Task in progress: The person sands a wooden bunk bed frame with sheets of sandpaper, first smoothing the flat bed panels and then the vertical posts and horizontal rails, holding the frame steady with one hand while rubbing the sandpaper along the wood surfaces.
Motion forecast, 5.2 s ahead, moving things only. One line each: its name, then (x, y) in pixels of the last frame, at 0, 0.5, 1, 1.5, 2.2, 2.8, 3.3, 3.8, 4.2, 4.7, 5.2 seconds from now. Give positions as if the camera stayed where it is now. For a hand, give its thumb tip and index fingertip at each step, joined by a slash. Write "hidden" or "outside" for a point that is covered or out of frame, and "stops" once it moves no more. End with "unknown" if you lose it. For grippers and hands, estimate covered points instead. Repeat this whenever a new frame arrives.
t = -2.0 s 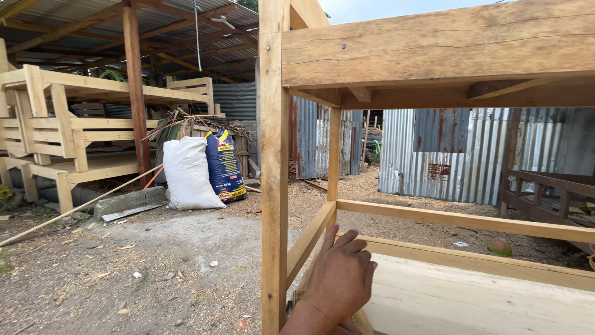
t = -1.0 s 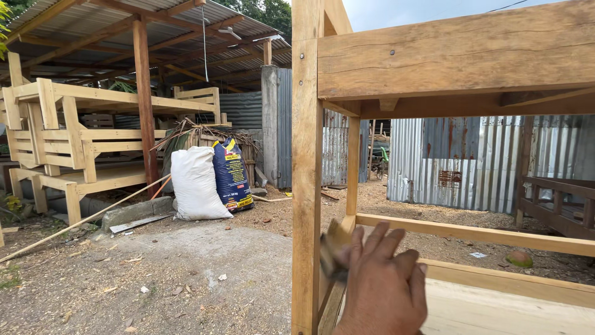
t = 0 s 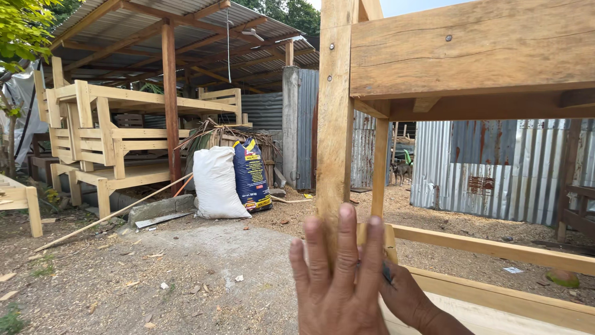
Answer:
folded gray and tan sandpaper sheets: (387, 249) (376, 247) (377, 250) (381, 230) (380, 232) (386, 231) (385, 251) (385, 242) (388, 226) (387, 247) (388, 301)
left hand: (385, 271)/(376, 226) (359, 259)/(344, 245) (360, 255)/(341, 245) (360, 260)/(340, 238) (360, 257)/(336, 246) (361, 260)/(341, 245) (361, 258)/(335, 239) (360, 255)/(340, 240) (361, 258)/(340, 236) (368, 263)/(348, 246) (368, 265)/(345, 246)
right hand: (356, 269)/(348, 242) (364, 270)/(356, 257) (368, 268)/(361, 255) (374, 234)/(379, 249) (373, 238)/(366, 250) (381, 231)/(371, 236) (365, 260)/(357, 255) (369, 255)/(362, 256) (380, 225)/(373, 229) (379, 256)/(370, 260) (371, 315)/(362, 310)

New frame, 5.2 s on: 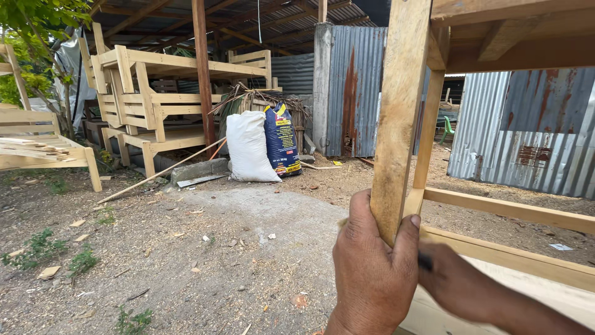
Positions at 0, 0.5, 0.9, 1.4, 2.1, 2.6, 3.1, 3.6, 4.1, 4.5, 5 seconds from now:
folded gray and tan sandpaper sheets: (423, 259) (424, 242) (420, 202) (414, 215) (428, 237) (417, 182) (421, 245) (420, 195) (418, 201) (422, 270) (425, 256)
left hand: (413, 217)/(388, 199) (410, 209)/(382, 194) (415, 212)/(390, 199) (411, 212)/(388, 200) (425, 210)/(401, 193) (415, 214)/(391, 196) (412, 215)/(389, 198) (413, 217)/(391, 197) (411, 216)/(391, 203) stops
right hand: (405, 270)/(395, 266) (398, 252)/(396, 252) (404, 216)/(401, 216) (399, 228)/(398, 231) (408, 238)/(401, 240) (410, 188)/(416, 197) (404, 255)/(396, 247) (412, 206)/(411, 199) (410, 215)/(406, 212) (404, 283)/(392, 274) (402, 265)/(405, 250)

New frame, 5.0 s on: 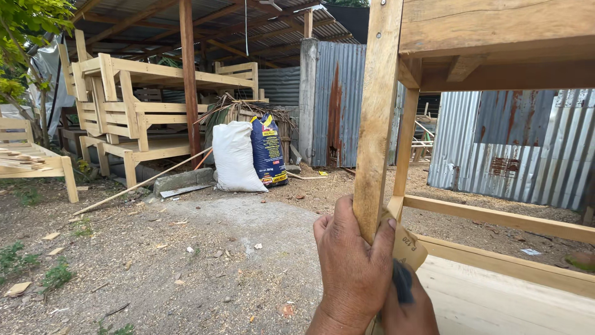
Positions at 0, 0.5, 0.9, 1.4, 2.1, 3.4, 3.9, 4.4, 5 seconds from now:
folded gray and tan sandpaper sheets: (403, 259) (406, 212) (407, 227) (406, 234) (404, 244) (408, 255) (389, 305) (413, 295) (388, 289)
left hand: (391, 222)/(369, 210) (390, 224)/(369, 204) (391, 227)/(369, 205) (392, 223)/(369, 205) (391, 221)/(371, 205) (391, 221)/(370, 206) (392, 220)/(365, 200) (396, 213)/(372, 210) (373, 204)/(370, 213)
right hand: (383, 267)/(386, 254) (405, 208)/(396, 210) (411, 221)/(404, 221) (412, 218)/(404, 217) (404, 225)/(397, 228) (398, 233)/(391, 239) (385, 285)/(397, 287) (408, 280)/(406, 278) (375, 295)/(378, 271)

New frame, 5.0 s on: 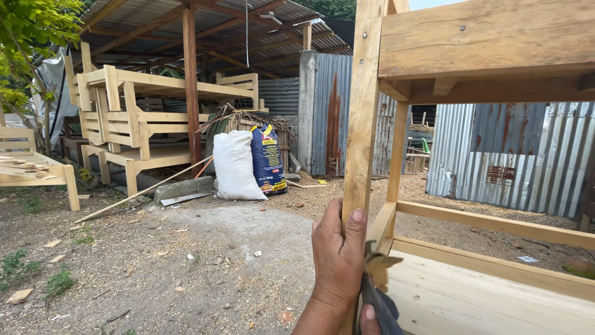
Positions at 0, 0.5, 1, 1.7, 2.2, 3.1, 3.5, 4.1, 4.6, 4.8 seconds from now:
folded gray and tan sandpaper sheets: (379, 288) (375, 275) (377, 244) (365, 216) (370, 217) (393, 124) (359, 299) (366, 305) outside (427, 319)
left hand: (360, 206)/(359, 215) (360, 201)/(355, 208) (320, 203)/(333, 195) (305, 211)/(333, 205) (330, 206)/(345, 201) (296, 221)/(337, 219) (274, 240)/(308, 238) (300, 248)/(332, 250) (330, 229)/(313, 191) (406, 266)/(403, 225)
right hand: (367, 294)/(370, 272) (365, 294)/(362, 285) (367, 254)/(371, 229) (353, 249)/(359, 212) (356, 242)/(360, 204) (340, 176)/(339, 135) outside/(324, 308) outside/(327, 317) outside/(414, 326) (461, 312)/(445, 306)

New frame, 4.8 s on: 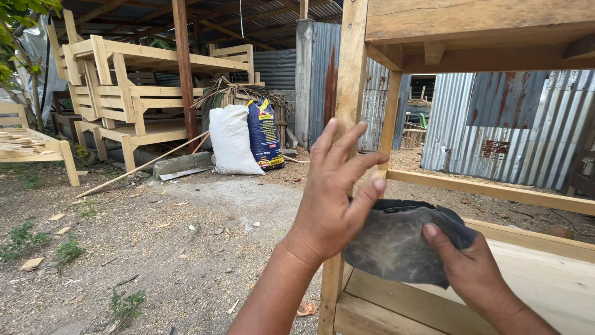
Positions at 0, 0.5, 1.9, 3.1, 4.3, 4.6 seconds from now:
folded gray and tan sandpaper sheets: (404, 242) (428, 223) (370, 240) (378, 238) (372, 95) (366, 174)
left hand: (384, 179)/(384, 153) (411, 208)/(402, 189) (365, 160)/(354, 152) (352, 153)/(353, 163) (316, 165)/(345, 163) (310, 165)/(340, 162)
right hand: (430, 233)/(420, 233) (474, 258)/(436, 210) (360, 245)/(355, 264) (352, 238)/(356, 233) (351, 124)/(348, 125) (351, 187)/(353, 176)

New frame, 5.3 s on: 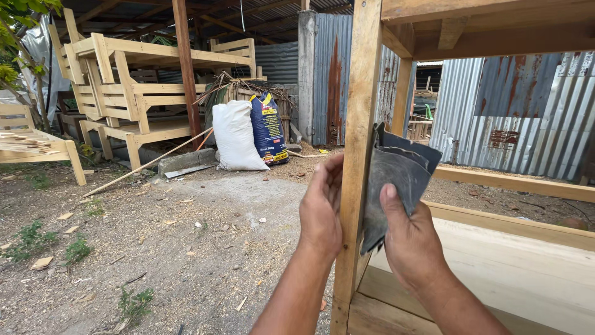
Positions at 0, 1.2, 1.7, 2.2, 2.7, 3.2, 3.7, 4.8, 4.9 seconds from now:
folded gray and tan sandpaper sheets: (395, 181) (383, 260) (383, 279) (387, 257) (421, 231) (479, 237) (475, 247) (507, 239) (505, 233)
left hand: (321, 165)/(347, 155) (336, 219)/(335, 225) (336, 240)/(349, 260) (346, 213)/(358, 235) (371, 178)/(373, 191) (368, 207)/(364, 209) (372, 224)/(369, 240) (371, 221)/(365, 233) (372, 218)/(364, 231)
right hand: (389, 191)/(371, 190) (400, 279)/(384, 243) (404, 296)/(377, 265) (402, 275)/(376, 243) (411, 231)/(409, 211) (480, 247)/(472, 233) (476, 262)/(468, 246) (500, 255)/(500, 245) (493, 248)/(496, 240)

